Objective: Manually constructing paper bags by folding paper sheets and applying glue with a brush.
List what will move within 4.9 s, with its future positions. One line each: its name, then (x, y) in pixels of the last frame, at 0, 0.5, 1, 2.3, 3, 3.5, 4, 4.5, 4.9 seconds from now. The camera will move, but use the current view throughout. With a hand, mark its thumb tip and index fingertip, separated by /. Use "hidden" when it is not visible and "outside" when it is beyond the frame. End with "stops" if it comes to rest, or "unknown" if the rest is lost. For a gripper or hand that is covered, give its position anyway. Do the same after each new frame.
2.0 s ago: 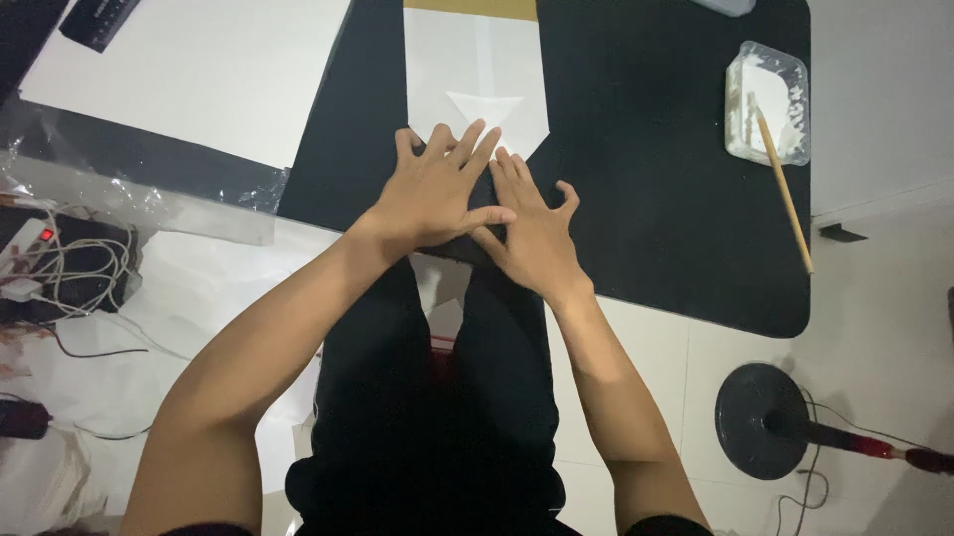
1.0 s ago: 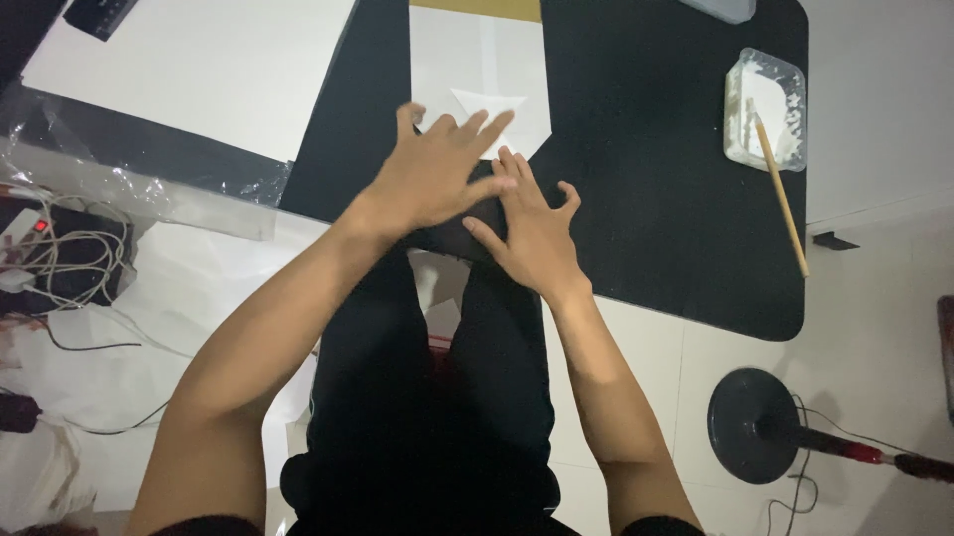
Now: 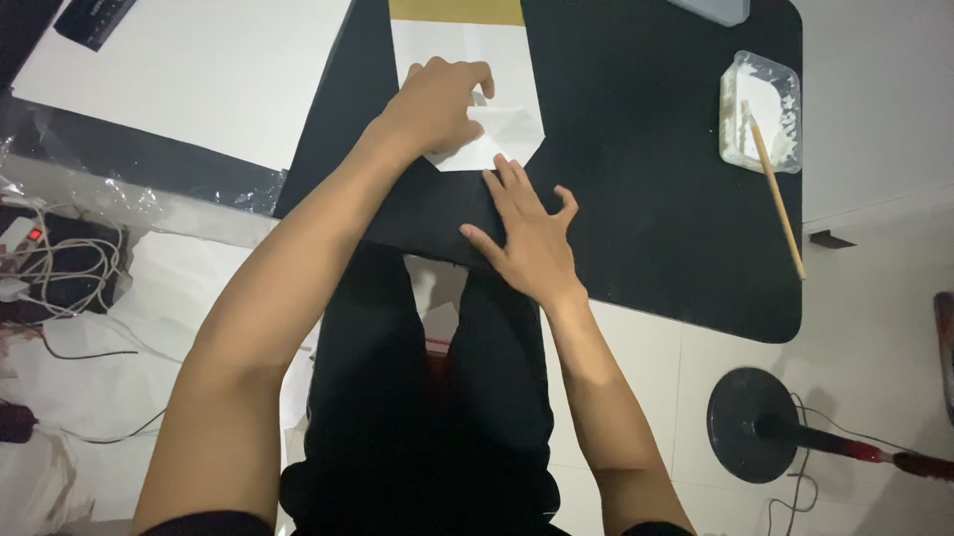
white paper bag: (471, 92) (471, 94) (467, 100) (466, 131) (464, 142) (464, 132) stops
yellow cardboard template: (456, 12) (453, 12) (453, 16) (458, 56) (476, 75) (440, 53) stops
wooden glue brush: (775, 191) (775, 191) (775, 191) (775, 191) (775, 191) (775, 191) (781, 183) (814, 185) (825, 201)
left hand: (466, 131)/(482, 99) (463, 126)/(492, 91) (475, 138)/(499, 98) (443, 226)/(443, 201) (425, 165)/(433, 149) (459, 204)/(460, 146) (466, 216)/(463, 160) (466, 214)/(470, 170) (464, 218)/(470, 183)
right hand: (463, 228)/(488, 173) (466, 227)/(485, 176) (477, 226)/(486, 187) (490, 244)/(503, 204) (515, 244)/(533, 193) (698, 228)/(759, 224) (785, 184)/(807, 167) (828, 191)/(819, 170) (837, 201)/(827, 178)

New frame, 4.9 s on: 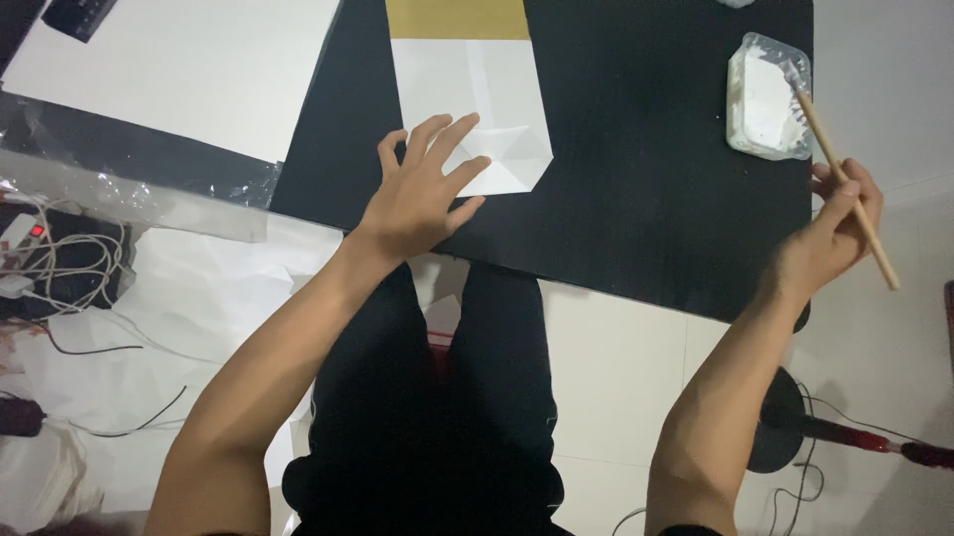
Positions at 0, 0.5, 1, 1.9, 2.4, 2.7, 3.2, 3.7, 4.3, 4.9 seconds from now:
white paper bag: (473, 115) (473, 109) (474, 116) (470, 111) (472, 111) (473, 110) (471, 108) (469, 116) (475, 117) (477, 134)
yellow cardboard template: (458, 19) (458, 19) (458, 19) (458, 19) (458, 19) (458, 19) (458, 19) (458, 19) (469, 13) (479, 30)
wooden glue brush: (842, 182) (739, 168) (677, 178) (640, 170) (625, 175) (629, 176) (632, 175) (705, 169) (790, 184) (779, 188)
left hand: (476, 199)/(482, 164) (476, 193)/(482, 164) (479, 197)/(478, 170) (475, 190)/(479, 164) (475, 188)/(480, 166) (475, 187)/(480, 171) (471, 189)/(474, 179) (471, 173)/(484, 96) (479, 155)/(502, 114) (486, 180)/(501, 148)
right hand: (852, 185)/(843, 162) (787, 186)/(778, 178) (713, 181)/(704, 180) (672, 171)/(665, 167) (656, 173)/(645, 169) (658, 172)/(649, 171) (662, 173)/(652, 170) (741, 186)/(738, 179) (788, 196)/(790, 178) (745, 217)/(771, 199)

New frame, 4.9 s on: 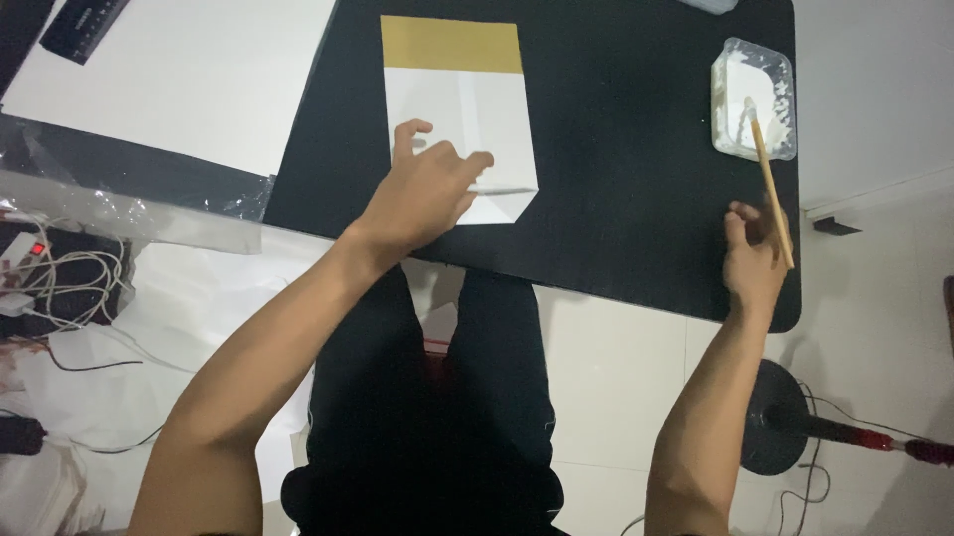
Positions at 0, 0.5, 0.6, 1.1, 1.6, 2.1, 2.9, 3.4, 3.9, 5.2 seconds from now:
white paper bag: (461, 144) (464, 162) (463, 163) (459, 176) (466, 243) (464, 267) (444, 293) (438, 314) (393, 330) (381, 342)
yellow cardboard template: (452, 45) (460, 65) (458, 67) (453, 76) (468, 138) (463, 156) (434, 180) (408, 211) (317, 284) (262, 306)
left hand: (472, 189)/(485, 158) (463, 214)/(461, 183) (458, 219)/(457, 191) (428, 258)/(429, 251) (435, 327)/(436, 326) (411, 337)/(371, 292) outside (413, 319)/(384, 247) (303, 273)/(267, 313) (239, 292)/(211, 330)
right hand: (734, 218)/(759, 199) (643, 249)/(651, 233) (586, 250)/(599, 215) (501, 272)/(497, 249) (504, 316)/(473, 313) (498, 331)/(474, 322) (491, 359)/(473, 356) (487, 368)/(477, 366) (462, 373)/(459, 367) (456, 380)/(452, 372)

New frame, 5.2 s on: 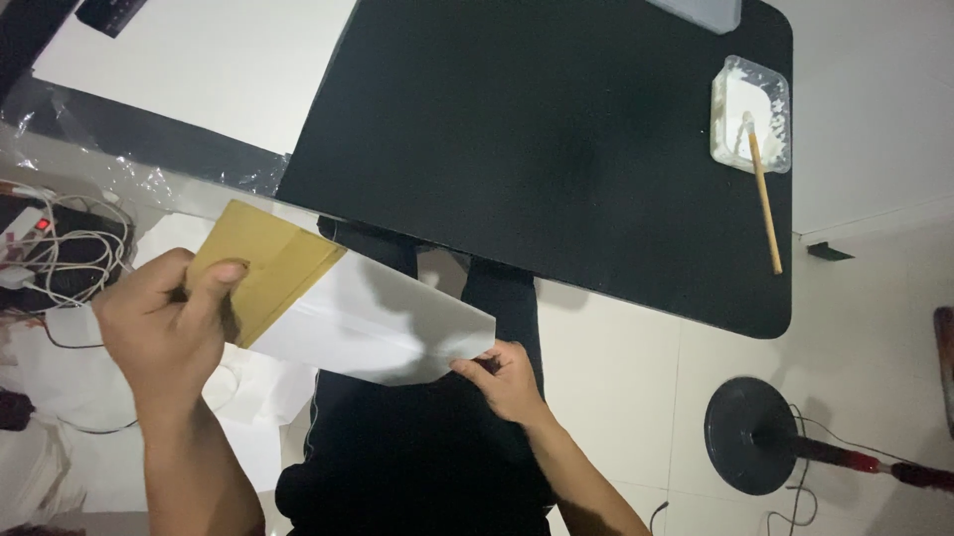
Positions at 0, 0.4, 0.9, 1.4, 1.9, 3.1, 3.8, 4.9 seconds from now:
white paper bag: (382, 322) (373, 331) (386, 330) (453, 287) (463, 283) (454, 294) (452, 305) (450, 307)
yellow cardboard template: (265, 271) (242, 279) (276, 264) (422, 177) (427, 165) (409, 188) (389, 217) (381, 226)
left hand: (243, 259)/(213, 296) (214, 265)/(190, 303) (257, 257)/(223, 301) (414, 202)/(390, 167) (462, 229)/(452, 188) (439, 246)/(420, 229) (394, 261)/(396, 253) (402, 275)/(403, 260)
right hand: (455, 366)/(451, 359) (452, 376)/(454, 375) (470, 387)/(465, 353) (509, 317)/(503, 336) (510, 317)/(503, 345) (500, 322)/(491, 344) (497, 328)/(483, 336) (500, 330)/(482, 318)

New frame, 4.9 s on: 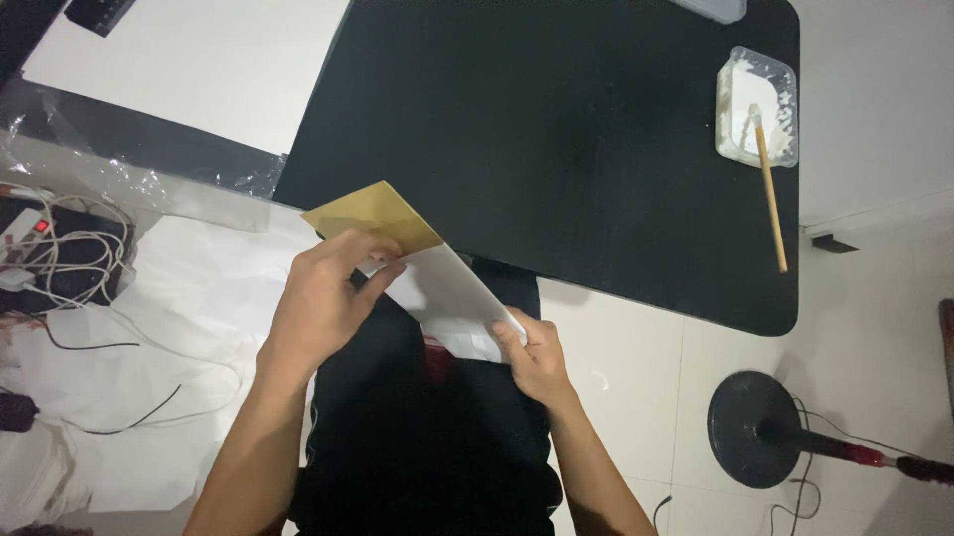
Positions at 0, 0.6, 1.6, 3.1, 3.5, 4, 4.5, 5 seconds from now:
white paper bag: (447, 302) (449, 307) (446, 314) (378, 306) (376, 307) (492, 310) (593, 260) (586, 231)
yellow cardboard template: (376, 220) (373, 227) (361, 246) (285, 248) (267, 246) (210, 250) (423, 185) (449, 153)
left hand: (398, 271)/(398, 255) (388, 274)/(396, 260) (365, 291)/(378, 276) (249, 235)/(231, 260) (227, 232)/(209, 254) (6, 206)/(52, 208) (308, 169)/(312, 119) (364, 153)/(361, 102)
right hand: (499, 324)/(481, 312) (495, 326)/(479, 314) (498, 329)/(482, 331) (452, 354)/(448, 348) (454, 357)/(453, 352) (551, 348)/(554, 348) (621, 324)/(622, 301) (622, 304)/(680, 269)

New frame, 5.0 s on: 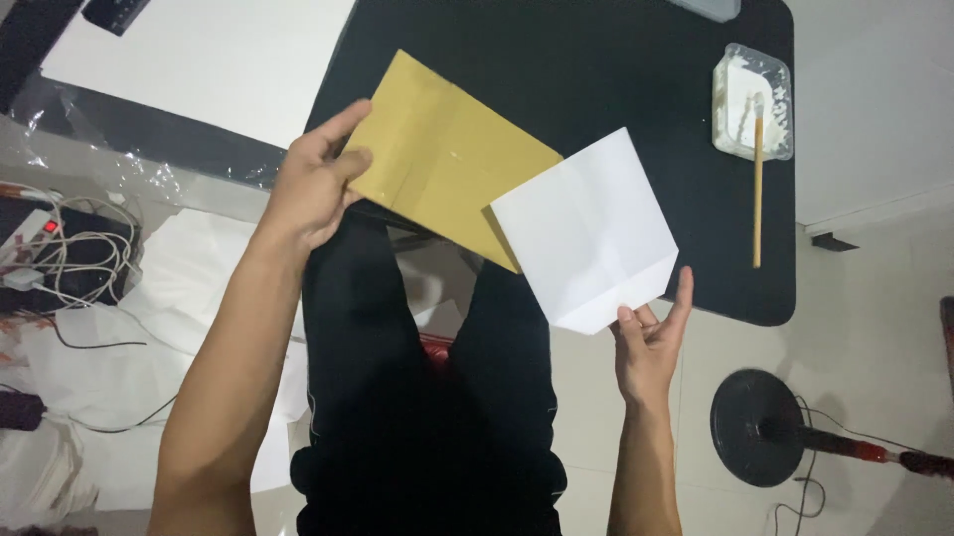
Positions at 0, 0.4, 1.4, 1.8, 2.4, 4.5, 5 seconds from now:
white paper bag: (587, 234) (589, 229) (497, 184) (491, 186) (490, 190) hidden hidden
yellow cardboard template: (447, 156) (454, 89) stops
wooden glue brush: (759, 182) (759, 182) (759, 182) (752, 163) (739, 146) (682, 154) (682, 154)
black ruler: (115, 15) (115, 15) (115, 15) (115, 15) (115, 15) outside outside
left hand: (361, 157)/(358, 104) (429, 176)/(424, 157) (465, 217)/(505, 196) (436, 224)/(486, 190) (447, 236)/(486, 196) outside outside
right hand: (623, 308)/(683, 273) (622, 308)/(652, 276) (708, 250)/(769, 219) (752, 232)/(761, 214) (733, 207)/(748, 195) unknown

